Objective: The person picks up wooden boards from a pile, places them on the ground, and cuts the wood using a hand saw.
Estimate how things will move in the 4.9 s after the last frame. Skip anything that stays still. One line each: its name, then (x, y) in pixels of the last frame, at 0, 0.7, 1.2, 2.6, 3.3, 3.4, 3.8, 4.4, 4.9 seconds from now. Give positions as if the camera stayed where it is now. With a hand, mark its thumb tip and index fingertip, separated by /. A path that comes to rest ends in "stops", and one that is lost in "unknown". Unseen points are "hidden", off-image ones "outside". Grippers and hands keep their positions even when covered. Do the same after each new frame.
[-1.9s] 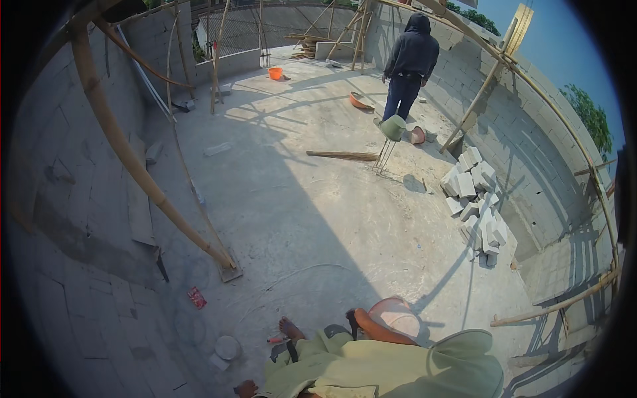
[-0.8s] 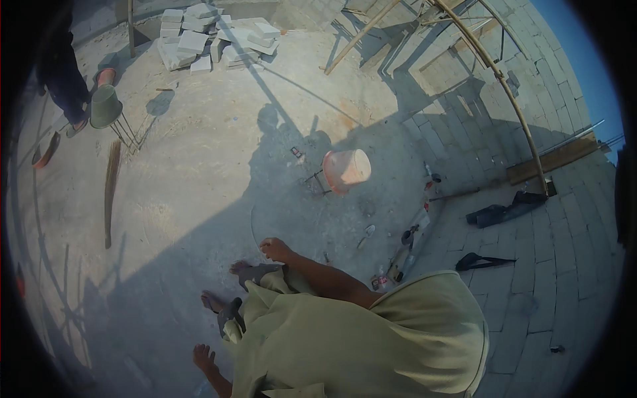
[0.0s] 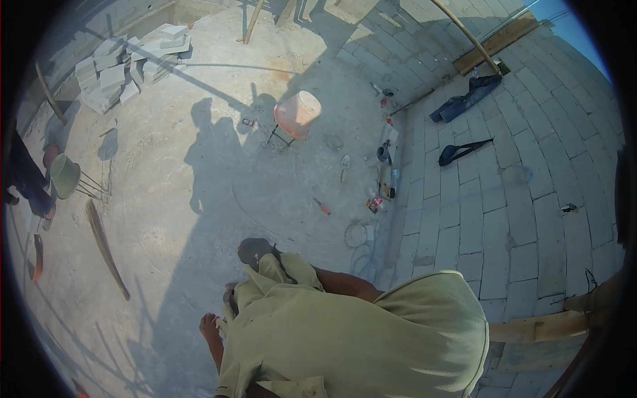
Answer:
left hand: (206, 314)/(208, 313) (204, 334)/(206, 334) (252, 339)/(255, 338) outside unknown
right hand: (282, 264)/(281, 267) (286, 267)/(286, 267) (236, 208)/(237, 211) (83, 342)/(85, 341) (67, 336)/(66, 333) (63, 336)/(62, 333) unknown

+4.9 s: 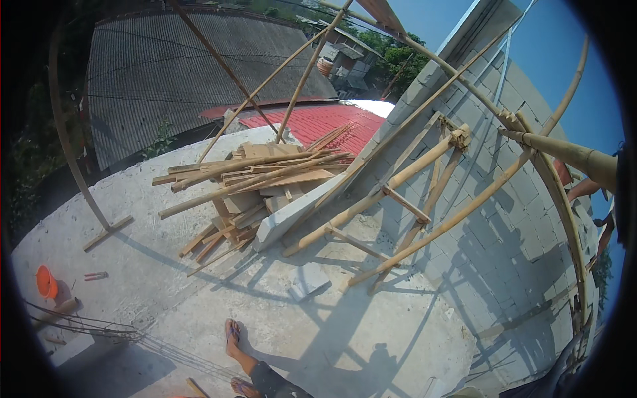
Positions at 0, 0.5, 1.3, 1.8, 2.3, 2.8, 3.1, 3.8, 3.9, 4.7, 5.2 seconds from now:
thin wooden strip: hidden hidden hidden hidden hidden hidden hidden (240, 253) (240, 253) (240, 253) (227, 270)
long bamboo pole: (249, 184) (249, 184) (249, 184) (249, 184) (258, 177) (259, 177) (257, 174) (247, 165) (245, 167) (251, 171) (251, 171)
left hand: (217, 375)/(207, 373) (183, 336)/(171, 331) (147, 287)/(141, 283) (135, 250)/(130, 245) (167, 227)/(163, 221) (164, 241)/(163, 234) (166, 237)/(163, 236) (154, 210)/(151, 216) (150, 212)/(148, 217) (123, 225)/(120, 226) (131, 257)/(129, 252)
right hand: (298, 355)/(297, 354) (261, 332)/(262, 332) (240, 341)/(243, 343) (212, 329)/(215, 332) (209, 320)/(211, 323) (194, 299)/(195, 305) (183, 296)/(184, 300) (171, 290)/(172, 295) (172, 289)/(174, 293) (231, 249)/(238, 257) (216, 271)/(227, 281)

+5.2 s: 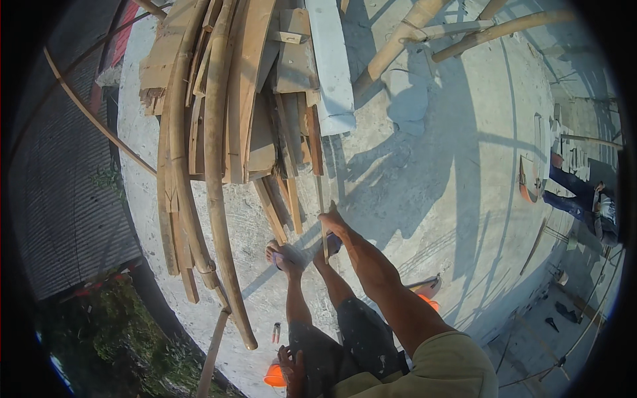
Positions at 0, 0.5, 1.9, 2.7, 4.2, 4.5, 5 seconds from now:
thin wooden strip: (318, 189) (306, 179) (337, 181) (357, 211) (358, 169) (369, 169) (395, 170)
long bamboo pole: (214, 144) (214, 144) (214, 144) (214, 144) (214, 144) (165, 112) (192, 117)
right hand: (318, 211)/(331, 197) (308, 210)/(311, 217) (343, 273)/(346, 274) (363, 317)/(368, 322) (379, 392)/outside outside outside

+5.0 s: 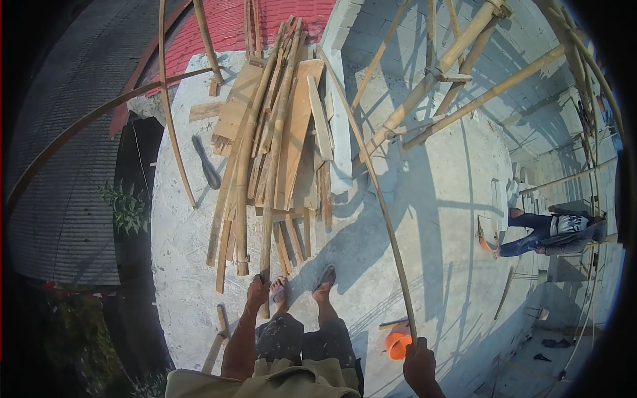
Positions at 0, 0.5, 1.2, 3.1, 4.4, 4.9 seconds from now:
pair of wooden boards: hidden (276, 155) (276, 155) (277, 182) (282, 189) (282, 189)
thin wooden strip: (378, 194) (358, 210) (349, 209) (344, 197) (333, 209) (331, 173)
long bamboo pole: (274, 159) (303, 165) stops
left hand: (270, 279)/(261, 277) (315, 284)/(299, 275) (273, 251)/(267, 243) (271, 245)/(271, 241) (246, 240)/(232, 227) (223, 246)/(212, 240)
right hand: (408, 345)/(414, 344) (371, 333)/(372, 338) (358, 337)/(360, 341) (355, 337)/(357, 338) (334, 310)/(340, 304) (235, 247)/(246, 244)

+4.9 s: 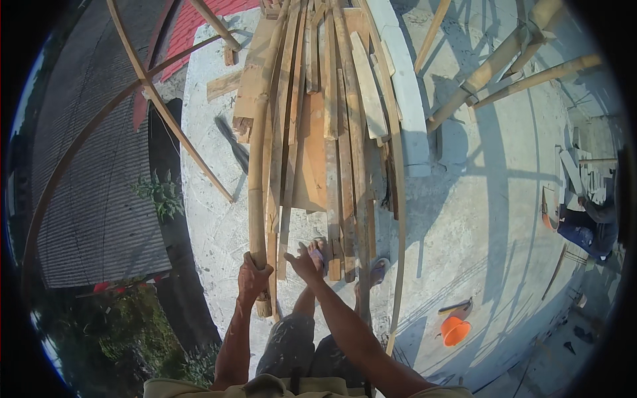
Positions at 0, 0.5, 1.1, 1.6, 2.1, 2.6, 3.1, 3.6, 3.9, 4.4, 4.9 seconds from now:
pair of wooden boards: (336, 169) (336, 169) (341, 114) (350, 153) (342, 145) (363, 180) (327, 261) (325, 315) (331, 351) (321, 353) (288, 345)
thin wooden strip: (400, 179) (400, 179) (400, 179) (400, 179) (400, 179) (400, 179) (400, 179) (400, 179) (400, 179) (400, 179) (363, 231)
thick bamboo pole: (257, 149) (264, 123) (261, 134) (261, 134) (261, 134) (261, 134) hidden hidden hidden hidden hidden
left hand: (268, 264)/(253, 257) (279, 266)/(263, 251) (288, 300)/(282, 283) (328, 277)/(321, 265) (327, 251)/(331, 254) (342, 261)/(343, 263) (328, 202)/(344, 213) (335, 288)/(343, 297) (356, 340)/(358, 332) (341, 361)/(337, 359) (303, 356)/(306, 352)
right hand: (284, 253)/(297, 243) (288, 251)/(291, 245) (334, 127)/(350, 113) (348, 228)/(351, 207) (330, 246)/(344, 236) (372, 307)/(370, 292) outside/(355, 396) outside outside (374, 369)/(374, 361) (406, 323)/(403, 309)

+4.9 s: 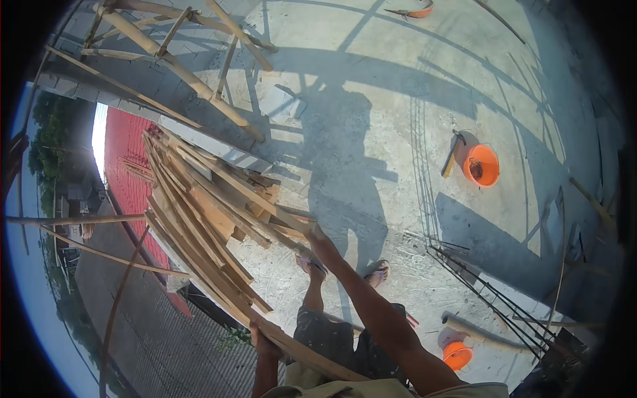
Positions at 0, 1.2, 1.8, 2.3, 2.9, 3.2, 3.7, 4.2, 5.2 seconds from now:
pair of wooden boards: (254, 320) hidden (411, 50) outside hidden hidden hidden hidden (545, 60)
thin wooden strip: (284, 216) (504, 337) (504, 337) (504, 337) hidden hidden hidden hidden hidden
left hand: (249, 317)/(269, 318) (327, 173)/(335, 182) (408, 79)/(415, 96) (514, 12)/(511, 20) outside (555, 18)/(552, 15) (568, 40)/(564, 36) (578, 50)/(573, 43) (549, 66)/(545, 61)
right hand: (314, 231)/(316, 225) (415, 301)/(415, 286) (480, 210)/(480, 209) (525, 106)/(531, 104) (563, 29)/(564, 37) unknown

